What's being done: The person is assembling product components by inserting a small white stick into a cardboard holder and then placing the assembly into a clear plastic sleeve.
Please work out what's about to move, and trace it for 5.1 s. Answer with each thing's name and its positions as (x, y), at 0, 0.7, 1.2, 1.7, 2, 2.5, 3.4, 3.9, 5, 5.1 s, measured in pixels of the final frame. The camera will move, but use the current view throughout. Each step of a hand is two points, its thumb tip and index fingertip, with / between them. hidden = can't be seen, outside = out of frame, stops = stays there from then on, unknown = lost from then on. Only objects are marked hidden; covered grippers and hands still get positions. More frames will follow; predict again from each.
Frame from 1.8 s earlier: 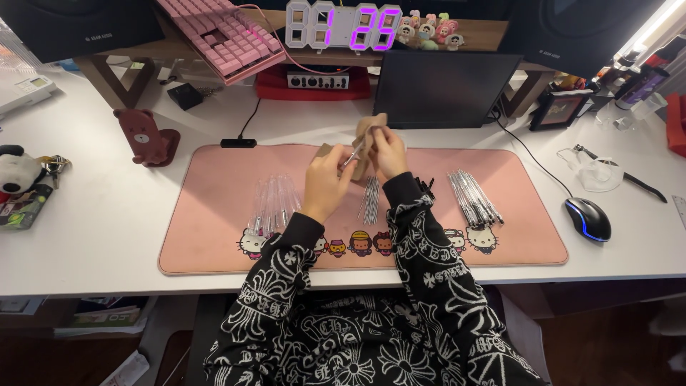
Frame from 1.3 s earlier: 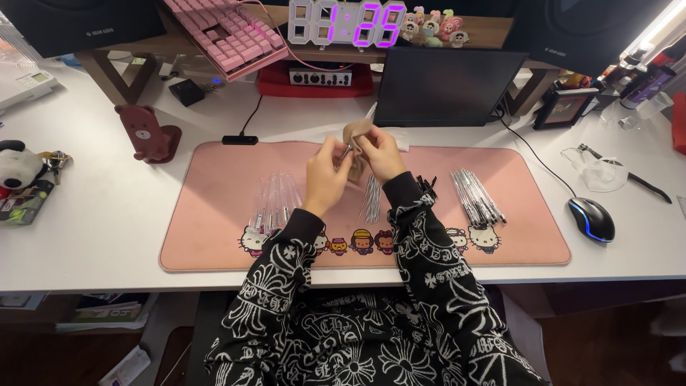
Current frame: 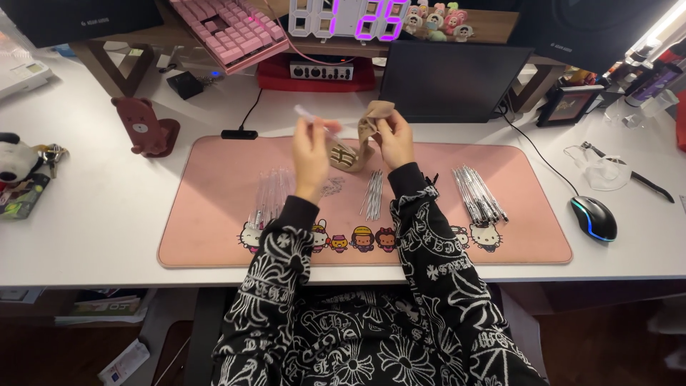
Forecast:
clear plastic pen barrel: (311, 117) (360, 136) (357, 140) (355, 139) (365, 132) (365, 133) stops
left hand: (319, 119)/(330, 118) (362, 142)/(360, 143) (357, 137)/(362, 143) (355, 139)/(360, 144) (360, 141)/(365, 147) stops
right hand: (376, 114)/(372, 108) (378, 119)/(374, 119) (369, 121)/(366, 118) (367, 122)/(364, 123) (381, 122)/(372, 125) (379, 115)/(375, 117) (369, 118)/(370, 113) (371, 118)/(373, 108) (377, 116)/(377, 117) (378, 117)/(379, 119)

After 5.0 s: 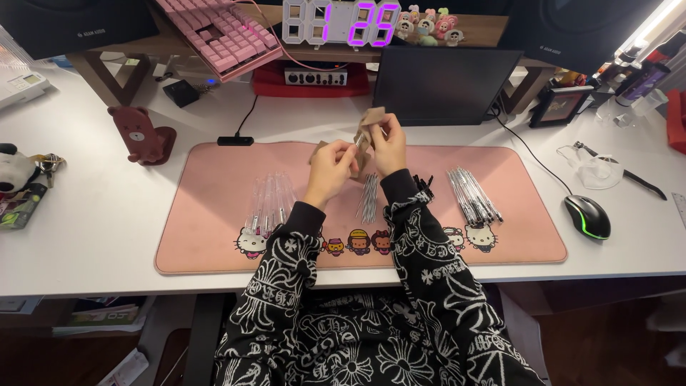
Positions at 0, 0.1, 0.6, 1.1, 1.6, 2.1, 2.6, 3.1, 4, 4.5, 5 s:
clear plastic pen barrel: (357, 142) (357, 141) (357, 142) (354, 144) (351, 141) (349, 129) (348, 138) (351, 147) (351, 150) (351, 148) (355, 144)
left hand: (354, 147)/(359, 152) (355, 148)/(359, 152) (354, 148)/(359, 152) (352, 147)/(357, 151) (349, 145)/(347, 136) (348, 136)/(349, 125) (354, 142)/(356, 141) (356, 150)/(353, 148) stops
right hand: (371, 120)/(372, 121) (372, 121)/(373, 123) (368, 121)/(369, 118) (360, 127)/(366, 114) (370, 125)/(373, 125) (369, 124)/(371, 123) (359, 129)/(356, 126) (371, 123)/(367, 123) (364, 128)/(359, 126) stops

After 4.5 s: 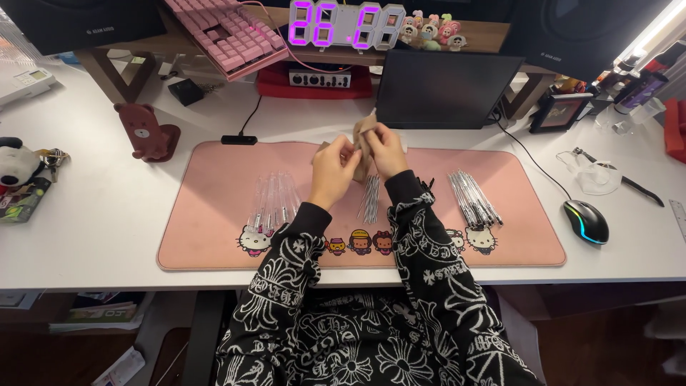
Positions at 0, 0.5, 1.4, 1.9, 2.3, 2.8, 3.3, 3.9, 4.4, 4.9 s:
clear plastic pen barrel: (354, 149) (358, 145) (362, 141) (360, 137) (334, 129) (354, 148) (358, 148) (358, 145) (360, 143) (319, 115)
left hand: (360, 153)/(354, 152) (362, 154)/(355, 151) (358, 150)/(353, 148) (355, 145)/(352, 141) (342, 131)/(341, 129) (361, 150)/(358, 151) (362, 156)/(354, 155) (360, 155)/(351, 154) (362, 152)/(353, 152) (318, 131)/(315, 137)
right hand: (366, 130)/(361, 130) (369, 127)/(363, 127) (386, 119)/(382, 122) (384, 120)/(381, 122) (366, 124)/(365, 125) (366, 127)/(362, 125) (375, 126)/(366, 124) (368, 130)/(365, 122) (376, 122)/(367, 120) (377, 97)/(374, 93)

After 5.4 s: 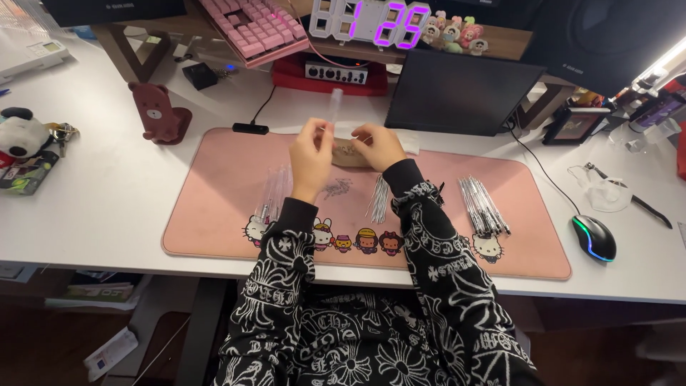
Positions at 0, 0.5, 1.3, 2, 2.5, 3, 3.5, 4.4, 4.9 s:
tan printed cloth: (349, 154) (370, 148) stops
clear plastic pen barrel: (333, 110) (318, 105) (319, 106) (341, 117) (340, 117) (347, 119) (358, 125) (378, 142) (378, 142)
tiny metal spring: hidden hidden hidden hidden (357, 144) (363, 138) (383, 133) (393, 128) (392, 128)
left hand: (330, 125)/(333, 131) (321, 120)/(325, 125) (317, 124)/(320, 126) (352, 136)/(351, 146) (354, 135)/(354, 145) (361, 137)/(359, 147) (354, 136)/(366, 147) (372, 152)/(377, 162) (364, 154)/(372, 152)
right hand: (352, 144)/(352, 135) (347, 176)/(347, 172) (348, 167)/(352, 163) (364, 148)/(359, 144) (357, 148)/(358, 142) (365, 141)/(363, 136) (389, 129)/(387, 124) (401, 125)/(395, 123) (398, 128)/(393, 126)

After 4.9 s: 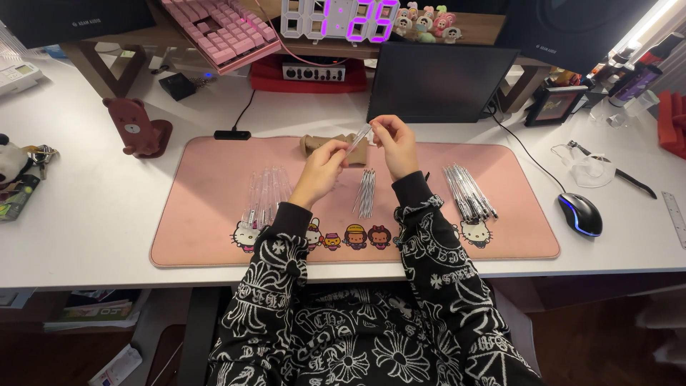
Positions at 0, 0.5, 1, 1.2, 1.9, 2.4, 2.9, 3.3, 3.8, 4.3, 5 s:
clear plastic pen barrel: (357, 139) (357, 139) (357, 140) (358, 140) (358, 139) (358, 140) (357, 140) (357, 140) (357, 140) (357, 140) (338, 188)
left hand: (345, 153)/(353, 150) (345, 152)/(355, 147) (346, 153)/(355, 147) (346, 153)/(354, 147) (345, 154)/(353, 149) (345, 155)/(353, 149) (346, 154)/(354, 148) (345, 154)/(354, 148) (345, 154)/(353, 148) (350, 152)/(355, 151) (336, 202)/(333, 194)
right hand: (376, 124)/(371, 122) (376, 124)/(370, 121) (374, 124)/(369, 121) (375, 124)/(369, 121) (374, 125)/(369, 123) (374, 124)/(369, 124) (374, 124)/(370, 124) (372, 125)/(369, 124) (370, 126)/(367, 123) (367, 128)/(364, 124) (384, 174)/(387, 174)

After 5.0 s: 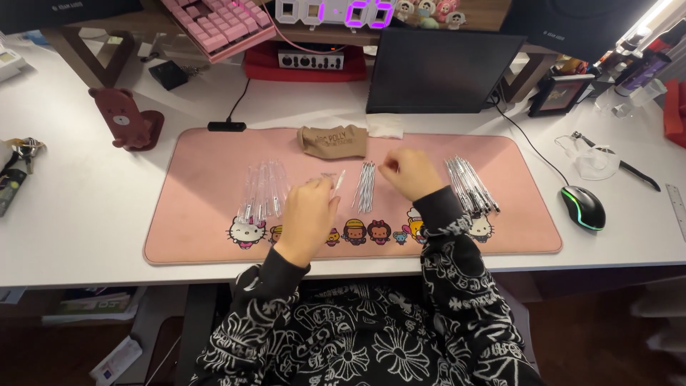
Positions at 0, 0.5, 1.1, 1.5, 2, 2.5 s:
tan printed cloth: (333, 142) (333, 142) (333, 142) (333, 142) (318, 143) (341, 138)
clear plastic pen barrel: (338, 184) (337, 197) (336, 212) stops
thin white pen refill: hidden hidden (377, 166) (356, 120) (273, 92) (320, 98)
left hand: (336, 198)/(332, 190) (336, 213)/(333, 210) (345, 204)/(334, 199) (352, 153)/(353, 157) (280, 118)/(283, 122) (318, 121)/(321, 124)
right hand: (384, 168)/(387, 169) (380, 180)/(385, 184) (377, 177)/(388, 176) (355, 129)/(354, 130) (303, 144)/(313, 135) (351, 122)/(349, 114)

